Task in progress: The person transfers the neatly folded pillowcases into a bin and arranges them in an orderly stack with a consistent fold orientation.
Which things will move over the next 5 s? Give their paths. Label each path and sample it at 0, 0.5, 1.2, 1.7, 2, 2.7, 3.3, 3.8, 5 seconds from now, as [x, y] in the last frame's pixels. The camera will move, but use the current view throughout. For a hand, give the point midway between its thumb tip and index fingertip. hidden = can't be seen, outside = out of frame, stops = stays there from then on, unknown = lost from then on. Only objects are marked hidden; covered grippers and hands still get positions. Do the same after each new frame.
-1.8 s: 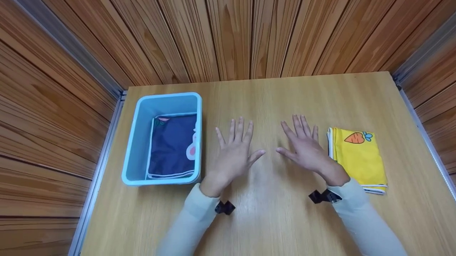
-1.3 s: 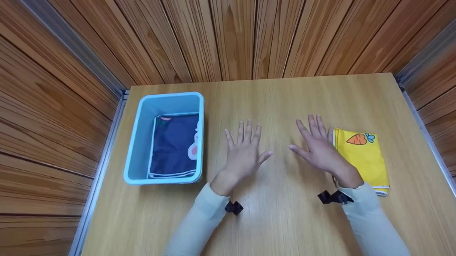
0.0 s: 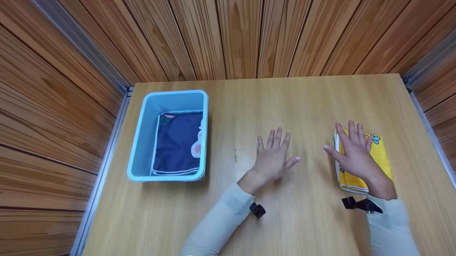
right hand: [334, 136] [351, 141] [370, 148] [378, 154] [381, 155] [385, 154] [385, 155] [384, 154] [371, 159]

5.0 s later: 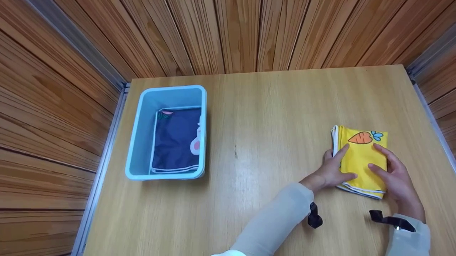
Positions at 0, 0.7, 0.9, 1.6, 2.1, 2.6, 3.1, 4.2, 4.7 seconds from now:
folded yellow carrot-print pillowcase: [361, 161] [357, 161] [356, 161] [356, 162] [357, 162] [357, 160] [361, 157] [361, 150] [361, 148]
left hand: [354, 159] [346, 160] [346, 160] [345, 160] [345, 159] [346, 156] [349, 153] [348, 145] [348, 144]

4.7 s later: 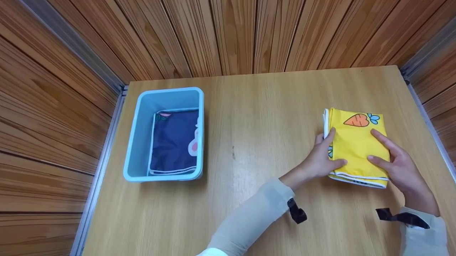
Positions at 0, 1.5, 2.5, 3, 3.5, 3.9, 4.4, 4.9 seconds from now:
folded yellow carrot-print pillowcase: [357, 147] [336, 138] [315, 136] [307, 134] [301, 135] [295, 133] [290, 133] [283, 133]
left hand: [344, 144] [323, 135] [301, 135] [294, 133] [287, 133] [281, 134] [276, 133] [270, 134]
right hand: [373, 145] [352, 135] [330, 131] [324, 130] [317, 130] [311, 130] [306, 129] [298, 130]

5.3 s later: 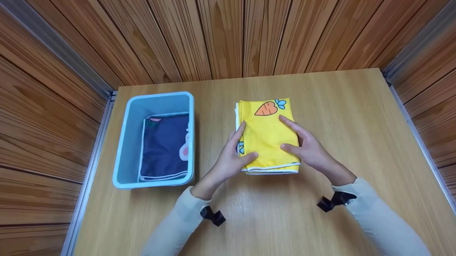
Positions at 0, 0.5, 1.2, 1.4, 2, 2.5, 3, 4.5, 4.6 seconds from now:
folded yellow carrot-print pillowcase: [268, 135] [261, 135] [252, 137] [249, 136] [239, 134] [230, 132] [218, 132] [180, 135] [176, 135]
left hand: [255, 137] [247, 137] [238, 138] [235, 137] [226, 135] [215, 133] [203, 133] [163, 135] [160, 135]
right hand: [282, 132] [275, 132] [267, 133] [263, 132] [254, 129] [245, 127] [234, 127] [196, 127] [193, 128]

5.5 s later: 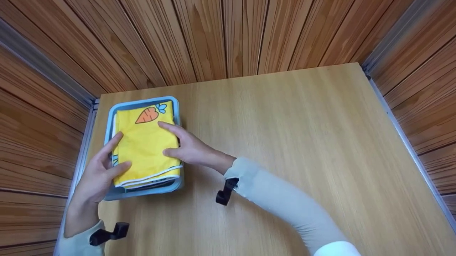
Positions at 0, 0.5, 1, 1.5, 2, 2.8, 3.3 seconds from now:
folded yellow carrot-print pillowcase: [147, 144] [143, 146] [142, 147] [141, 149] [140, 149] [155, 153] [155, 153]
left hand: [130, 146] [126, 148] [124, 149] [123, 150] [121, 149] [116, 144] [131, 132]
right hand: [163, 137] [159, 139] [158, 140] [157, 141] [157, 141] [166, 138] [181, 123]

